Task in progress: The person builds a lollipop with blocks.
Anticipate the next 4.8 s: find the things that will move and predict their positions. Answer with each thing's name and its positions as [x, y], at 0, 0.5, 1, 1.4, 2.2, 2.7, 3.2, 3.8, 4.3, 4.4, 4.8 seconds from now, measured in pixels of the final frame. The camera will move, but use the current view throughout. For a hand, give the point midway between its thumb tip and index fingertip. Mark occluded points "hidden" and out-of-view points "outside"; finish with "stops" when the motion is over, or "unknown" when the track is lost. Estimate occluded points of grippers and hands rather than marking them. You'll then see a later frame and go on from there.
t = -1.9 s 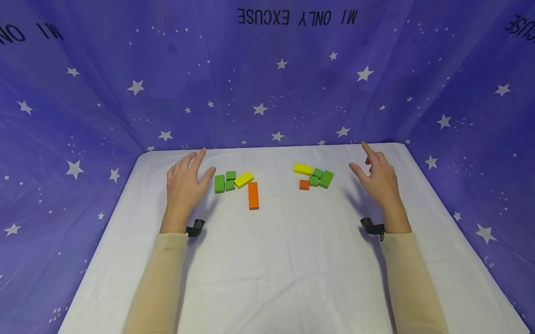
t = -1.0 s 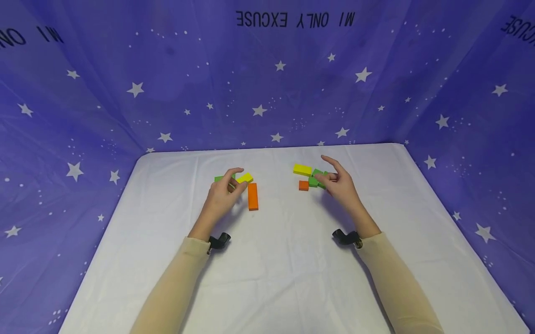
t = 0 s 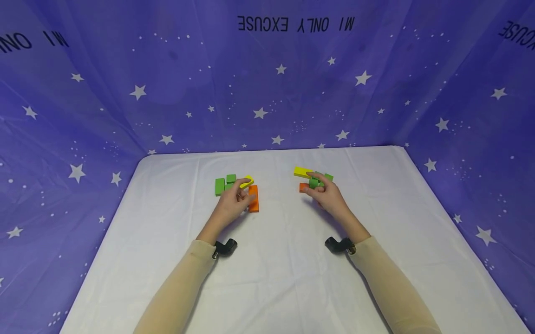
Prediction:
long orange block: [254, 199] [254, 199] [257, 201] [259, 202] [268, 205] [274, 209] [277, 210] [279, 210] stops
small orange block: [303, 187] [303, 187] [303, 187] [304, 188] [303, 189] [301, 187] [294, 182] [285, 184] [280, 188] stops
left hand: [251, 189] [252, 195] [256, 199] [260, 204] [266, 207] [273, 210] [278, 212] stops
right hand: [304, 181] [304, 186] [305, 188] [305, 191] [304, 191] [303, 187] [296, 184] [285, 185] [281, 189] stops

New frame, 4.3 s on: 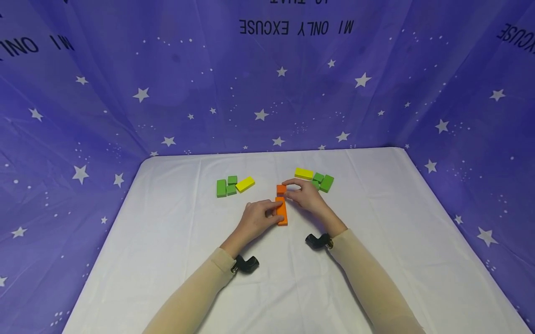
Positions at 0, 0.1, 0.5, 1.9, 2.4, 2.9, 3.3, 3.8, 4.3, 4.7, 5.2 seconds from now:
right hand: [281, 190] [281, 190] [282, 191] [281, 193] [281, 193] [283, 190] [290, 182] [305, 174] [309, 173] stops

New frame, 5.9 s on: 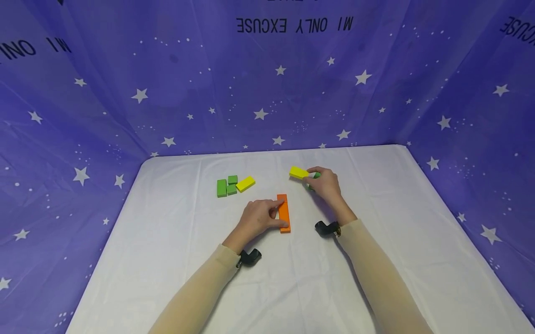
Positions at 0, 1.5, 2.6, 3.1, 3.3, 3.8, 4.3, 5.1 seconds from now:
yellow rectangular block: [299, 173] [282, 190] stops
right hand: [306, 175] [288, 190] [287, 191] [295, 182] [301, 178] [312, 177] [315, 183] [316, 185]

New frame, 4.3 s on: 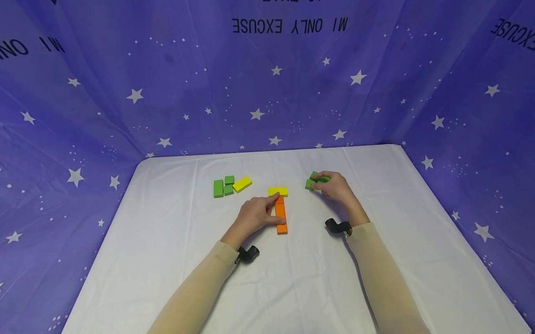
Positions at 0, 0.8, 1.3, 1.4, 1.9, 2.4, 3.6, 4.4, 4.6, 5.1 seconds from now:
small green block: [309, 185] [309, 184] [308, 184] [309, 184] [304, 183] [295, 182] [283, 186] stops
right hand: [311, 183] [312, 185] [311, 185] [311, 185] [306, 183] [297, 183] [285, 187] [285, 187] [284, 186] [292, 178]

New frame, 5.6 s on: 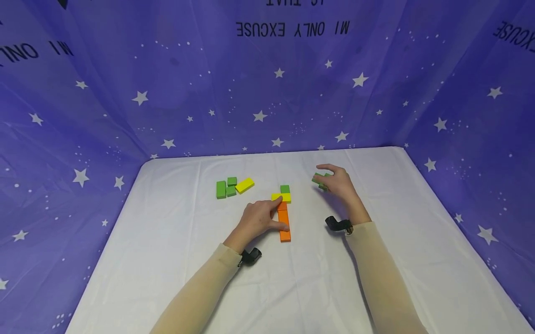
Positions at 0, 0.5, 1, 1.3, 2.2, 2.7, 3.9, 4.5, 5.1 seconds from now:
small green block: [317, 177] [317, 177] [316, 178] [316, 179] [304, 174] [293, 176] [284, 179] stops
right hand: [315, 171] [320, 177] [320, 178] [319, 179] [307, 175] [296, 177] [286, 179] stops

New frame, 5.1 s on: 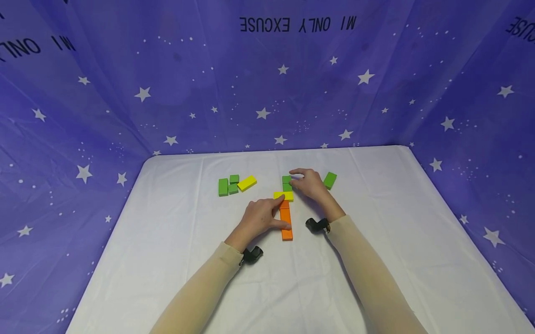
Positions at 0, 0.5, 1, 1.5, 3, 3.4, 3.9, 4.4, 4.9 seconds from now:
green rectangular block: [329, 180] [329, 180] [329, 180] [329, 180] [329, 180] [323, 179] [311, 179] [302, 183] [298, 184]
right hand: [288, 178] [295, 175] [308, 170] [326, 172] [331, 182] [326, 179] [312, 180] [303, 183] [300, 185]

